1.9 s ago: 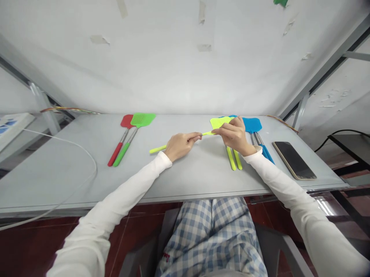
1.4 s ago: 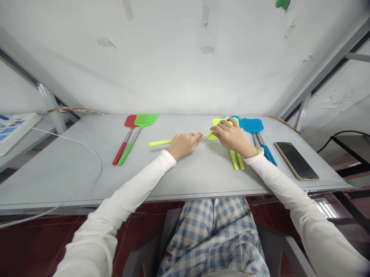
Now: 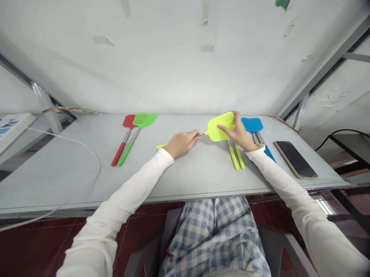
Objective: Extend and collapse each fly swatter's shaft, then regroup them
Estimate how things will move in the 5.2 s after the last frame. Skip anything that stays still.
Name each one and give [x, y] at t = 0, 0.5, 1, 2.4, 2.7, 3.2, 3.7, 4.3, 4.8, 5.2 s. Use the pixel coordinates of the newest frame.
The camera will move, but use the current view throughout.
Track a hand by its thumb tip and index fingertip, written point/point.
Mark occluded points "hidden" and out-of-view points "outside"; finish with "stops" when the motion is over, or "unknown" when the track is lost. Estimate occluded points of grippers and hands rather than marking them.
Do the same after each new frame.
left hand: [200, 138]/[198, 136] [202, 138]/[200, 139] [206, 137]/[205, 143] [203, 143]/[202, 142] [203, 140]/[200, 139] [206, 138]/[204, 146] [205, 135]/[203, 142] [183, 139]/[179, 145] [205, 133]/[207, 130] [212, 133]/[212, 134]
right hand: [219, 125]/[222, 116] [210, 135]/[205, 135] [216, 133]/[210, 134] [224, 135]/[219, 138] [212, 134]/[209, 138] [212, 134]/[208, 138] [215, 128]/[209, 132] [230, 125]/[219, 123] [243, 114]/[235, 111] [238, 120]/[231, 115]

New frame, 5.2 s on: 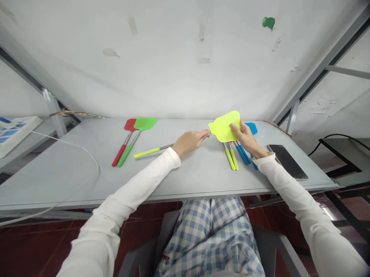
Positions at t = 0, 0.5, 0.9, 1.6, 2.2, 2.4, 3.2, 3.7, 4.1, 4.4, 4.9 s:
yellow fly swatter: [199, 137] [202, 139] [187, 131] [191, 136] [206, 125] [197, 134] [194, 140] [192, 139] [194, 140] [196, 141] [193, 137]
left hand: [208, 136]/[208, 137] [210, 139]/[207, 139] [179, 136]/[180, 139] [190, 139]/[185, 138] [171, 138]/[164, 143] [181, 139]/[174, 145] [171, 146]/[171, 145] [175, 143]/[176, 143] [178, 142]/[178, 143] [183, 141]/[185, 144] [201, 138]/[198, 137]
right hand: [231, 124]/[226, 120] [217, 137]/[214, 136] [247, 126]/[242, 129] [205, 132]/[205, 131] [233, 124]/[236, 131] [231, 127]/[237, 136] [219, 136]/[225, 137] [220, 137]/[225, 137] [220, 138]/[226, 137] [216, 139]/[222, 138] [207, 135]/[212, 132]

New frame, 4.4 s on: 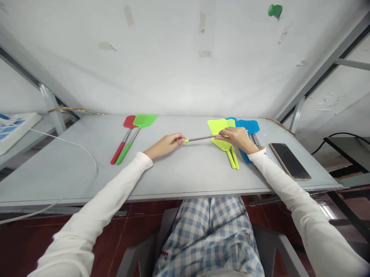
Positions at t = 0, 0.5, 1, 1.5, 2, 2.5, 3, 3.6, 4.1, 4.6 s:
yellow fly swatter: [197, 138] [193, 135] [177, 126] [186, 127] [186, 127] [186, 128] [187, 130] [185, 130] [187, 131] [187, 133]
left hand: [183, 139]/[184, 142] [201, 136]/[198, 134] [179, 128]/[186, 125] [182, 128]/[183, 129] [172, 128]/[189, 125] [172, 129]/[189, 126] [173, 130]/[190, 128] [173, 132]/[191, 128] [176, 133]/[194, 130] [178, 135]/[195, 131]
right hand: [217, 137]/[223, 136] [208, 133]/[213, 130] [219, 137]/[230, 134] [225, 127]/[227, 125] [225, 128]/[226, 127] [225, 129]/[225, 128] [225, 130]/[224, 129] [223, 131]/[220, 130] [225, 130]/[230, 125] [224, 130]/[229, 122]

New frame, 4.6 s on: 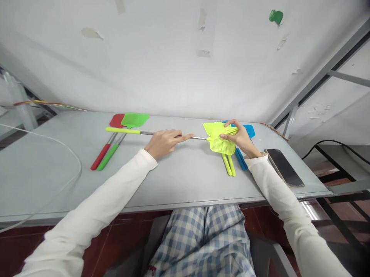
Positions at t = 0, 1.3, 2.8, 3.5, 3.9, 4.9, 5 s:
yellow fly swatter: [182, 136] [191, 138] [197, 131] [203, 141] [194, 131] [195, 139] [196, 139]
left hand: [172, 138]/[191, 135] [190, 138]/[192, 144] [165, 131]/[158, 131] [193, 145]/[184, 143] [175, 135]/[166, 135] [188, 143]/[180, 143] [189, 144]/[181, 144]
right hand: [221, 134]/[226, 127] [215, 134]/[212, 133] [227, 132]/[225, 134] [205, 142]/[205, 144] [222, 126]/[230, 112] [203, 141]/[200, 139] [204, 140]/[202, 139]

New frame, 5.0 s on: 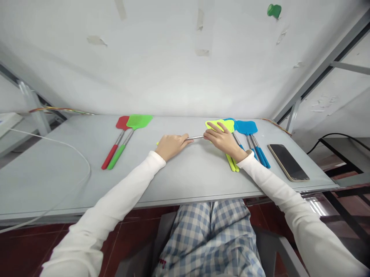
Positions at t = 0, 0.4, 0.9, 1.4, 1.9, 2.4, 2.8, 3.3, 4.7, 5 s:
yellow fly swatter: [198, 137] [202, 136] [203, 126] [206, 139] [194, 122] [220, 132] [221, 132] [215, 126] [208, 133] [205, 138]
left hand: [192, 142]/[185, 142] [194, 141]/[182, 150] [179, 135]/[170, 141] [198, 144]/[192, 145] [144, 124]/[141, 127] [178, 134]/[175, 135] [174, 132]/[171, 136] [163, 133]/[159, 133] [176, 135]/[173, 135] [186, 140]/[181, 142]
right hand: [207, 137]/[204, 137] [211, 134]/[207, 135] [225, 123]/[220, 123] [210, 140]/[206, 141] [242, 122]/[240, 125] [209, 134]/[215, 135] [211, 133]/[218, 134] [230, 126]/[230, 128] [217, 131]/[216, 135] [211, 137]/[209, 141]

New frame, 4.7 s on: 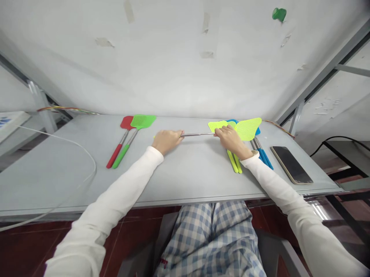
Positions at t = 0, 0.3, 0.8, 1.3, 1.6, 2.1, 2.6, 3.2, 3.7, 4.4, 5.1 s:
yellow fly swatter: [210, 134] [208, 139] [199, 129] [198, 135] [198, 135] [201, 139] [217, 140] [220, 143] stops
green fly swatter: [133, 136] [133, 136] [133, 136] [133, 136] [133, 136] [133, 136] [133, 136] [165, 135] [196, 134] [211, 138] [207, 139]
left hand: [179, 136]/[176, 135] [189, 141]/[184, 142] [176, 133]/[173, 135] [183, 137]/[179, 139] [182, 138]/[179, 142] [204, 147]/[204, 150] [219, 143]/[219, 154] unknown
right hand: [220, 132]/[219, 136] [214, 138]/[212, 142] [226, 123]/[235, 109] [219, 130]/[219, 130] [223, 125]/[219, 127] [231, 127]/[228, 127] [223, 131]/[221, 132] [215, 141]/[214, 139] [215, 140]/[207, 131] [217, 137]/[211, 138] [211, 139]/[209, 139]

